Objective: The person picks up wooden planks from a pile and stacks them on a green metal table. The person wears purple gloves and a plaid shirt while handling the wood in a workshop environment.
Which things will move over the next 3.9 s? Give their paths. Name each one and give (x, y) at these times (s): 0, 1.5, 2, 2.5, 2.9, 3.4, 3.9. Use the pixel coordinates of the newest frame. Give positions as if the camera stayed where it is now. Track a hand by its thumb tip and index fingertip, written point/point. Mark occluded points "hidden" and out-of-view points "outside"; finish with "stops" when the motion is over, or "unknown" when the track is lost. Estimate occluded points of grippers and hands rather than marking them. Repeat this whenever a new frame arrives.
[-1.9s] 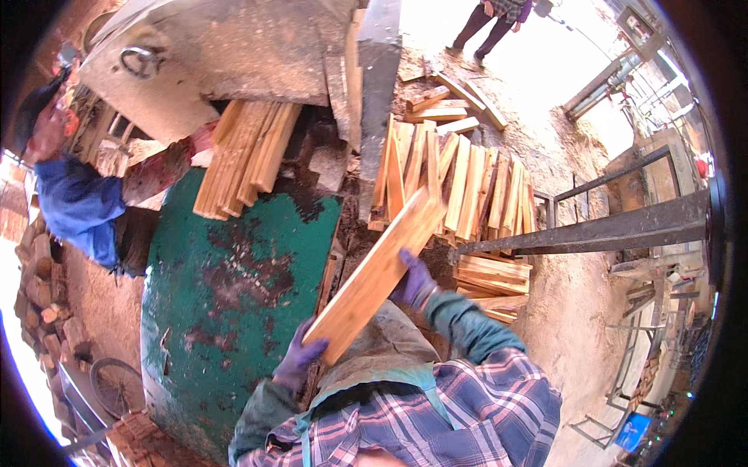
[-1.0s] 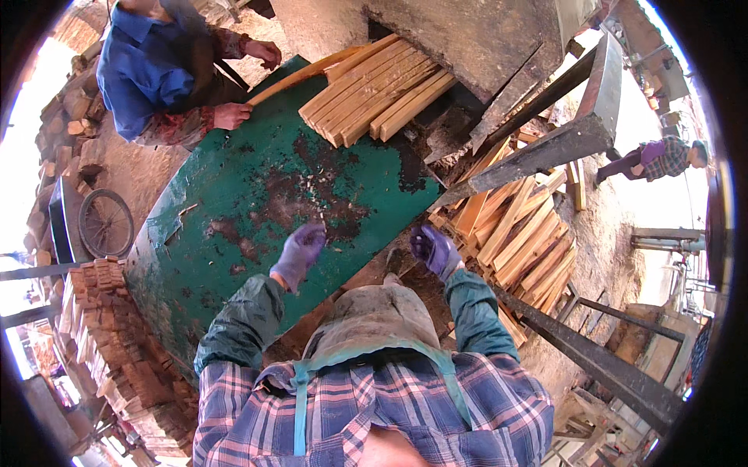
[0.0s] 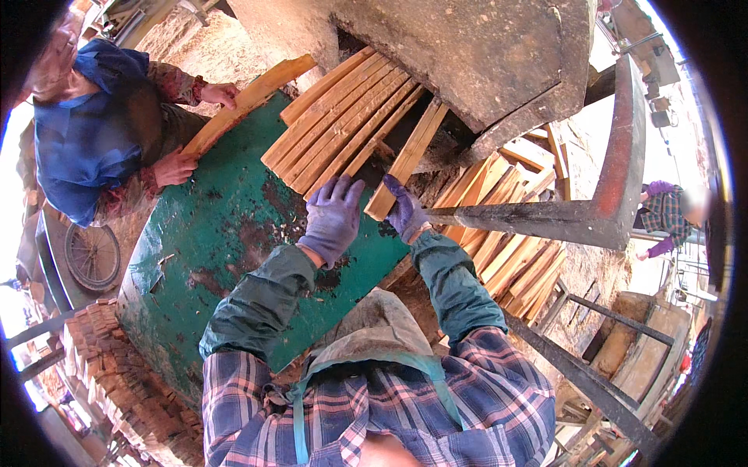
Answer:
rough-edged wooden plank: (408, 158) (342, 255) (462, 259) (501, 220) stops
bundle of sawn wooden planks: (341, 123) (341, 123) (341, 123) (314, 138) (327, 157) (362, 239) (342, 255)
pale flat wooden plank: (382, 132) (382, 132) (382, 132) (382, 132) (353, 173) (431, 187) (414, 202)
left hand: (354, 208)/(360, 183) (285, 354)/(272, 328) (407, 344)/(415, 318) (277, 129)/(257, 111) (276, 169)/(265, 166) (352, 323)/(337, 299) (315, 290)/(305, 266)
right hand: (389, 178)/(384, 178) (325, 309)/(312, 295) (468, 281)/(468, 271) (429, 232)/(416, 223) (350, 184)/(363, 171) (394, 248)/(397, 235) (374, 253)/(363, 245)

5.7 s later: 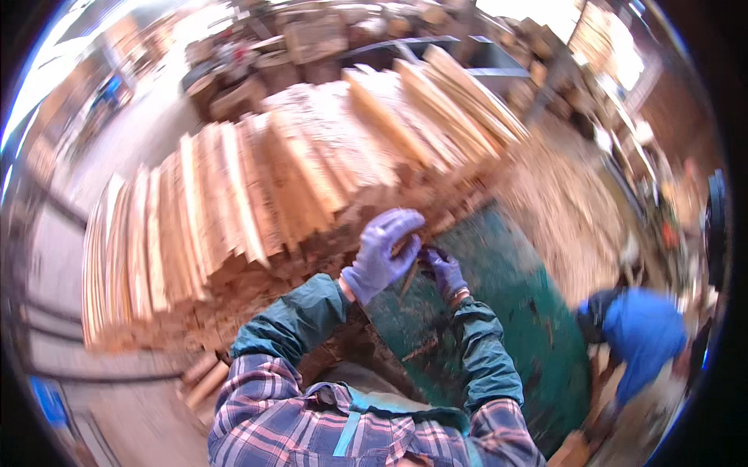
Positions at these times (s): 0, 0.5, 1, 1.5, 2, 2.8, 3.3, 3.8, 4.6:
bundle of golden wooden planks: (570, 451) (570, 451) (570, 451) (570, 451) (570, 451) (570, 451) (570, 451) (570, 451) (557, 464)
left hand: (411, 236)/(416, 222) (457, 416)/(474, 410) (456, 424)/(476, 400) (496, 452)/(500, 440) outside (451, 453)/(451, 450) (432, 451)/(433, 447) (473, 448)/(473, 446) (553, 456)/(568, 446)
right hand: (429, 244)/(426, 240) (488, 465)/(484, 456) outside (490, 457)/(483, 451) outside (445, 465)/(446, 463) outside (501, 464)/(500, 461) outside/(526, 466)

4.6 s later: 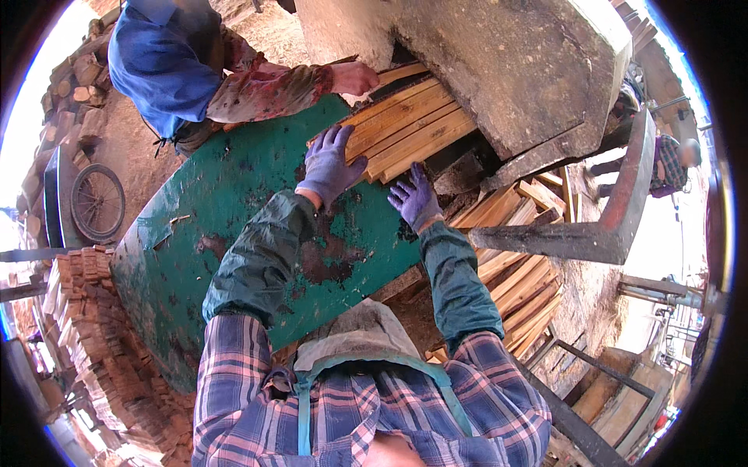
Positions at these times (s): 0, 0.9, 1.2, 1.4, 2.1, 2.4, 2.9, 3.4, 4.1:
bundle of golden wooden planks: (401, 128) (410, 147) (408, 155) (402, 155) (331, 248) (323, 263) (317, 264) (315, 271) (315, 271)
bark-edged wooden plank: hidden (386, 118) (389, 123) (385, 126) (294, 236) (294, 274) (277, 292) (425, 332) (489, 247)
left hand: (363, 158)/(351, 126) (386, 161)/(354, 133) (380, 182)/(349, 154) (378, 166)/(361, 153) (305, 298)/(282, 275) (335, 346)/(317, 315) (328, 354)/(310, 322) (387, 407)/(384, 362) (323, 330)/(320, 313)
right hand: (418, 165)/(407, 170) (399, 176)/(390, 177) (395, 194)/(391, 196) (384, 192)/(385, 194) (324, 322)/(335, 321) (347, 312)/(385, 275) (321, 309)/(351, 266) (392, 367)/(395, 350) (457, 263)/(453, 259)

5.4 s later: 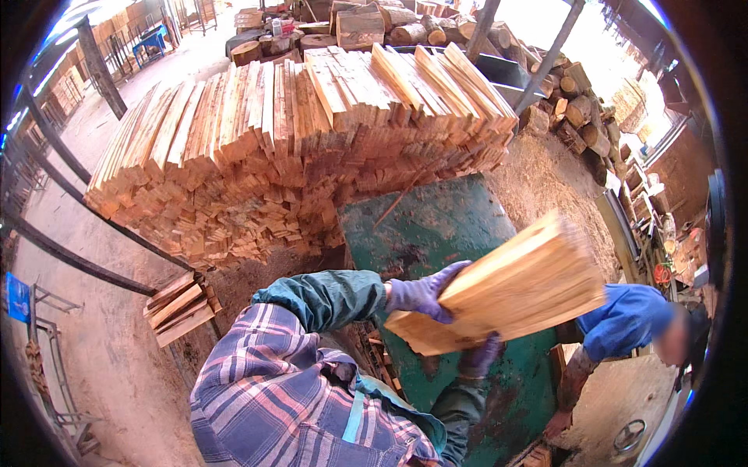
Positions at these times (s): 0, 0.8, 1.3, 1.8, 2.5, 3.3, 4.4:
bundle of golden wooden planks: (503, 292) (295, 91) (298, 97) (404, 82) hidden hidden hidden
dark bark strip: hidden hidden hidden hidden hidden (494, 398) (503, 365)
bundle of uneven wooden planks: hidden hidden hidden (532, 452) (532, 452) (532, 452) (526, 435)
left hand: (451, 322)/(473, 263) (293, 80)/(277, 82) (283, 85)/(273, 83) (368, 100)/(377, 87) (416, 377)/(433, 366) (458, 367)/(470, 372) (506, 436)/(511, 428)
right hand: (486, 332)/(489, 317) (310, 97)/(332, 87) (348, 121)/(345, 120) (379, 254)/(374, 256) outside (466, 452)/(462, 449) outside

